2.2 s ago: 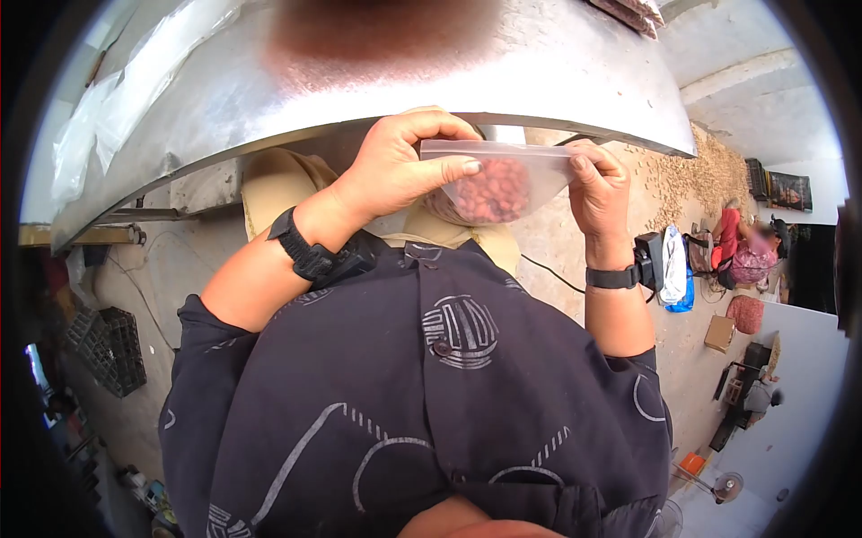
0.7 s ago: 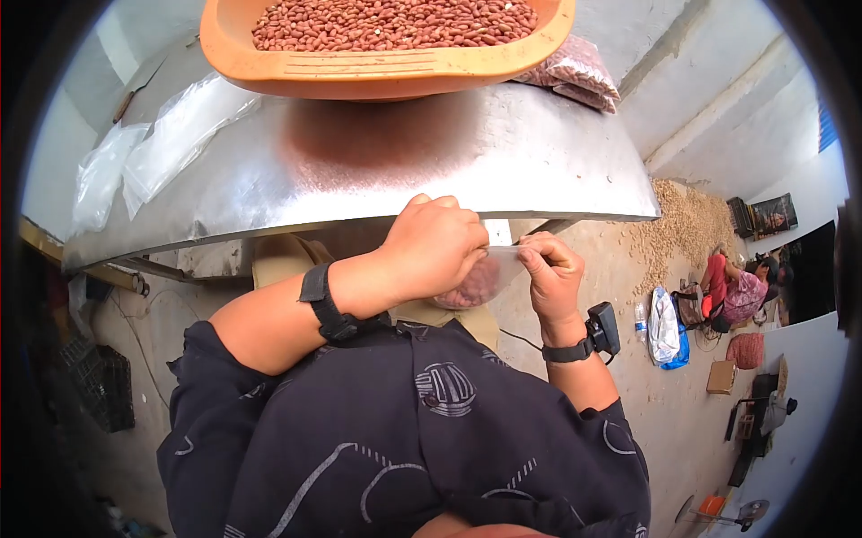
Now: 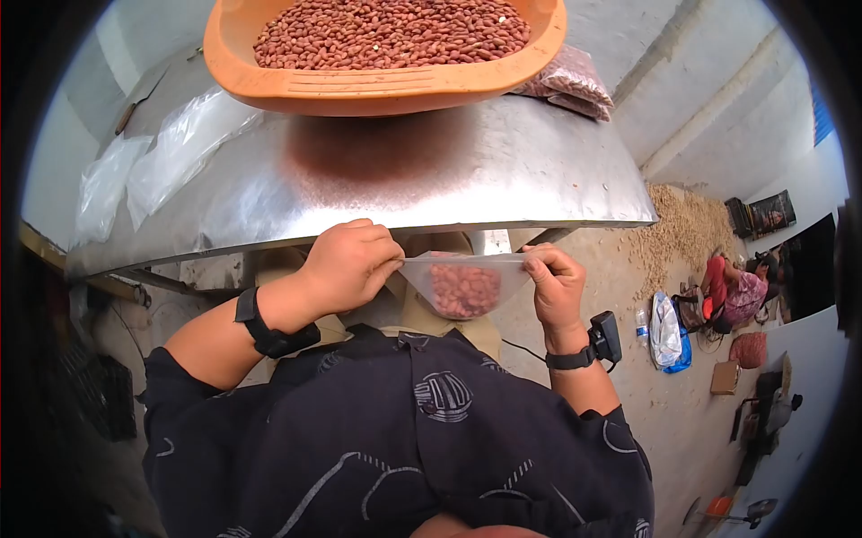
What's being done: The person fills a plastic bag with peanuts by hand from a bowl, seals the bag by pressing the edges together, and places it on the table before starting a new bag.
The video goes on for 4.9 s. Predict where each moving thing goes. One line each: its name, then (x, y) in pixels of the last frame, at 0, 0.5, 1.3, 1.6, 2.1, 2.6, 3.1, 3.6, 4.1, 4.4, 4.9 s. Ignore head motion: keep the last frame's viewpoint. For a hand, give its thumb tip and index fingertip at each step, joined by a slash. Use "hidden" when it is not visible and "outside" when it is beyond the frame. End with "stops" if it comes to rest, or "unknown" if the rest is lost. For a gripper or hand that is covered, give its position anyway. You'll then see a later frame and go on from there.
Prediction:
clear zip bag full of peanuts: (463, 285) (473, 271) (521, 266) (547, 249) (627, 90) (555, 69) (561, 75) (562, 78) stops
clear plastic zip bag: (186, 145) (186, 145) (186, 145) (186, 145) (186, 145) (186, 145) (186, 145) (186, 145) (186, 145) (160, 139) (156, 128)
left hand: (394, 264)/(396, 258) (433, 312)/(441, 262) (503, 298)/(515, 249) (528, 280)/(537, 236) (314, 213)/(310, 168) (296, 217)/(277, 167) (299, 212)/(278, 163) (230, 203)/(224, 164) (204, 125)/(200, 113) (242, 110)/(231, 108) (189, 97)/(188, 99)
right hand: (528, 259)/(526, 265) (480, 318)/(481, 252) (561, 322)/(526, 264) (592, 279)/(566, 244) (649, 95)/(637, 88) (546, 38)/(545, 40) (540, 36)/(546, 21) (560, 52)/(554, 50) (589, 85)/(578, 69) (541, 170)/(526, 154) (521, 194)/(508, 183)

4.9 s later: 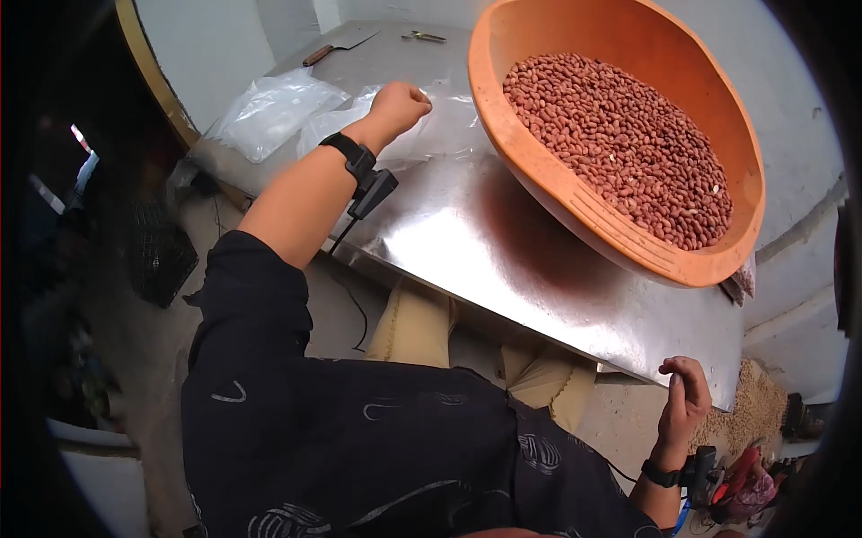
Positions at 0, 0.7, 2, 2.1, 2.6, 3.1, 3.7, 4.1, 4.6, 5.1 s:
clear plastic zip bag: (384, 118) (373, 156) (510, 302) (503, 294) (476, 284) (484, 268) (504, 279) (517, 270) (527, 256) (531, 260)
left hand: (428, 108)/(424, 108) (219, 89)/(261, 55) (552, 324)/(559, 308) (547, 299)/(549, 292) (535, 271)/(535, 275) (539, 279)/(533, 284) (529, 258)/(518, 266) (512, 240)/(506, 233) (522, 236)/(514, 244) (526, 238)/(523, 247)
right hand: (677, 373)/(674, 361) (593, 401)/(599, 349) (569, 294)/(566, 281) (582, 296)/(567, 279) (547, 304)/(542, 286) (529, 295)/(544, 270) (559, 279)/(563, 269) (561, 280)/(565, 272) (703, 208)/(709, 189) (672, 231)/(667, 214)

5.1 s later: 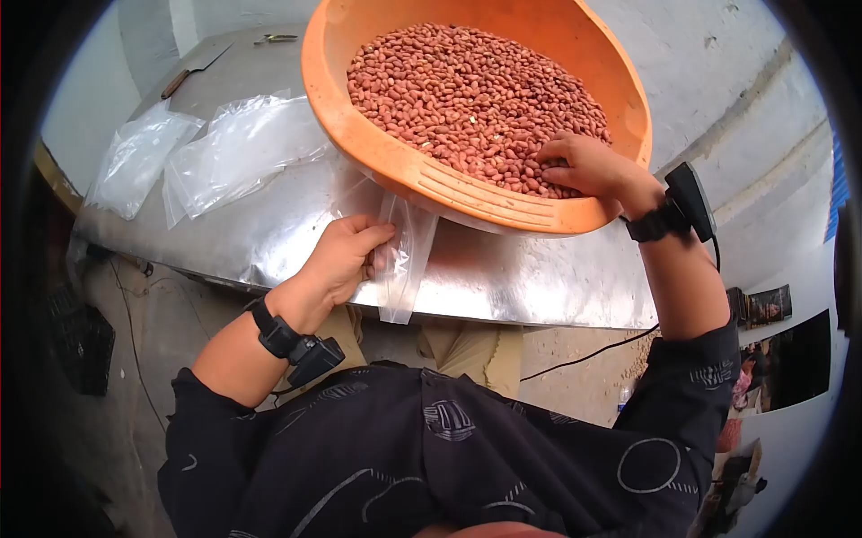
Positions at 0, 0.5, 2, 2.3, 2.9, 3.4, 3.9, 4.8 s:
clear plastic zip bag: (399, 249) (267, 228) (328, 238) (322, 247) (319, 223) (325, 231) (302, 144) (300, 223)
left hand: (391, 226)/(391, 236) (267, 174)/(253, 206) (299, 122)/(314, 135) (299, 124)/(314, 139) (285, 116)/(304, 132) (304, 116)/(312, 140) (383, 201)/(381, 215) (252, 125)/(269, 150)
right hand: (549, 178)/(542, 162) (560, 155)/(553, 145) (313, 136)/(309, 139) (307, 114)/(298, 122) (301, 145)/(308, 149) (316, 114)/(323, 130) (355, 124)/(343, 134) (308, 146)/(298, 147)

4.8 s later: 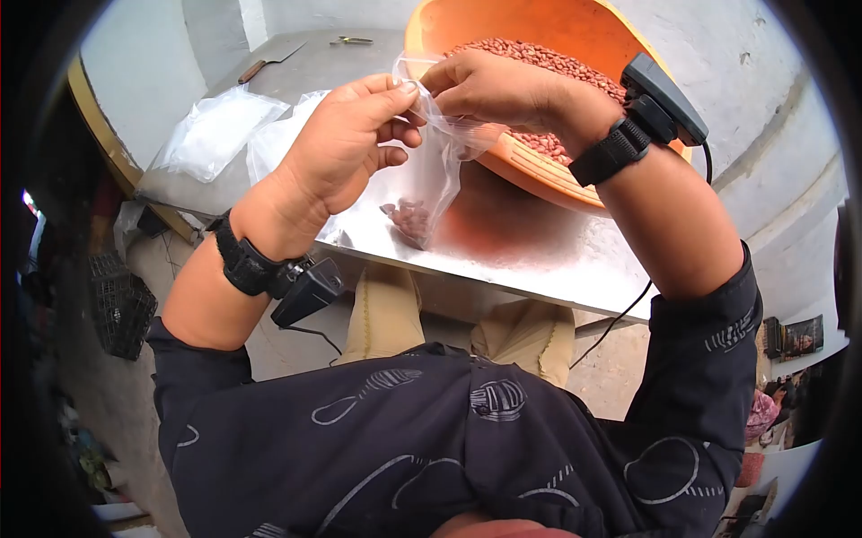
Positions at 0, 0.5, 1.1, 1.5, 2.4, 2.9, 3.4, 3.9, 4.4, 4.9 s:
clear plastic zip bag: (424, 168) (366, 135) (422, 131) (424, 131) (407, 162) (396, 172) (380, 153) (362, 136) (394, 122) (399, 109)
left hand: (406, 84)/(418, 104) (346, 47)/(346, 66) (384, 71)/(394, 85) (388, 67)/(395, 85) (371, 81)/(387, 89) (381, 83)/(387, 98) (354, 47)/(358, 67) (370, 62)/(358, 81) (387, 75)/(374, 89) (367, 75)/(371, 86)
right hand: (434, 113)/(420, 116) (543, 88)/(535, 79) (587, 163)/(584, 142) (573, 123)/(574, 123) (385, 68)/(388, 82) (392, 96)/(395, 109) (380, 90)/(376, 108) (384, 121)/(385, 122) (501, 52)/(500, 48) (579, 108)/(590, 94)

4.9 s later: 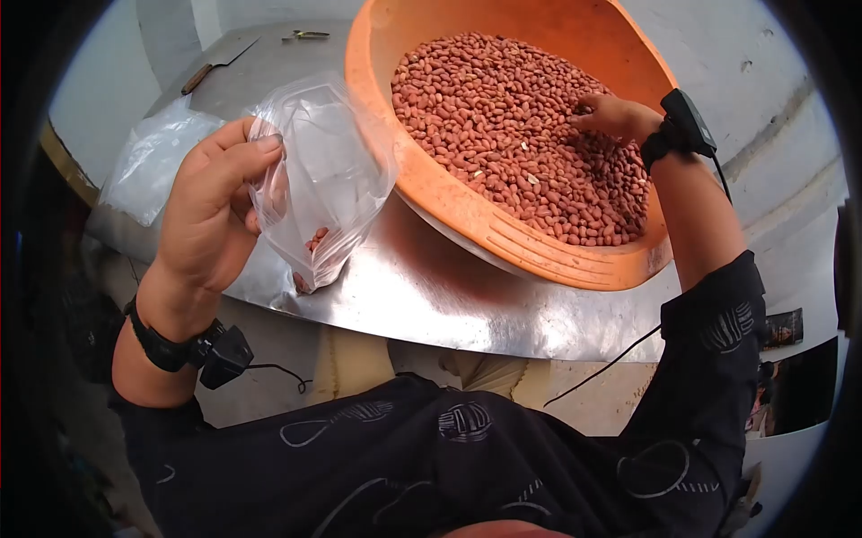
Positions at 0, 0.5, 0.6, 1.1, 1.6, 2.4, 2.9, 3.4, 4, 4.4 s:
clear plastic zip bag: (323, 188) (318, 210) (315, 223) (334, 248) (318, 267) (314, 279) (261, 248) (256, 237) (311, 236) (336, 216)
left hand: (270, 140)/(278, 157) (261, 155)/(274, 176) (267, 160)/(276, 182) (294, 166)/(299, 192) (278, 160)/(298, 182) (275, 162)/(288, 185) (174, 119)/(178, 153) (199, 127)/(207, 150) (290, 176)/(284, 191) (280, 162)/(288, 182)
right hand: (573, 126)/(585, 105) (529, 156)/(517, 147) (529, 142)/(521, 137) (491, 66)/(488, 76) (312, 183)/(322, 188) (307, 191)/(304, 188) (304, 213)/(320, 191) (321, 243)/(309, 243) (444, 153)/(414, 122) (596, 208)/(595, 170)

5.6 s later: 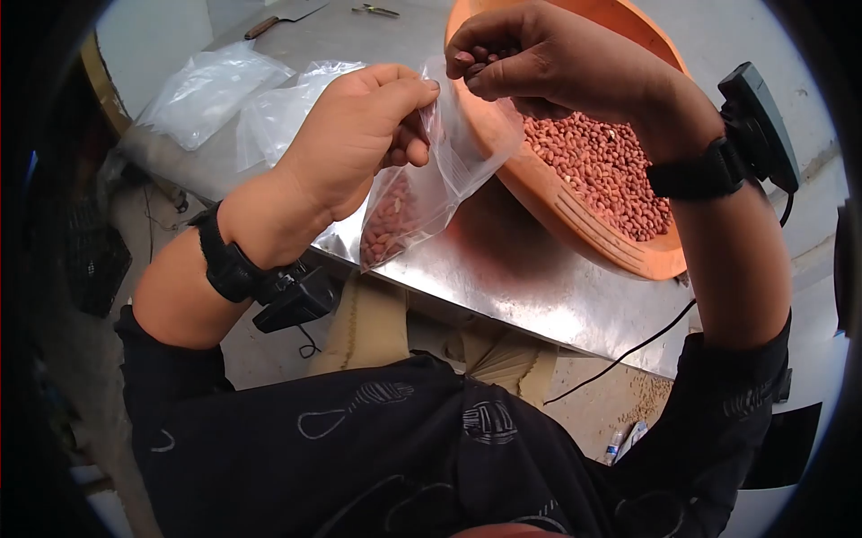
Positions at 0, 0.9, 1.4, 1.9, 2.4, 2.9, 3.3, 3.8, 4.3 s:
clear plastic zip bag: (431, 175) (425, 191) (454, 155) (457, 136) (443, 153) (433, 183) (421, 199) (438, 159) (453, 149)
left hand: (426, 83)/(436, 102) (446, 95)/(451, 117) (435, 90)/(437, 113) (426, 85)/(435, 111) (421, 89)/(429, 116) (429, 92)/(437, 115) (427, 96)/(430, 120) (412, 98)/(417, 124) (415, 91)/(434, 114)
right hand: (470, 87)/(457, 78) (442, 91)/(434, 103) (569, 116)/(568, 97) (492, 95)/(480, 70) (551, 157)/(546, 152) (453, 92)/(457, 102) (425, 109)/(423, 114) (559, 115)/(555, 110) (553, 193)/(550, 174)

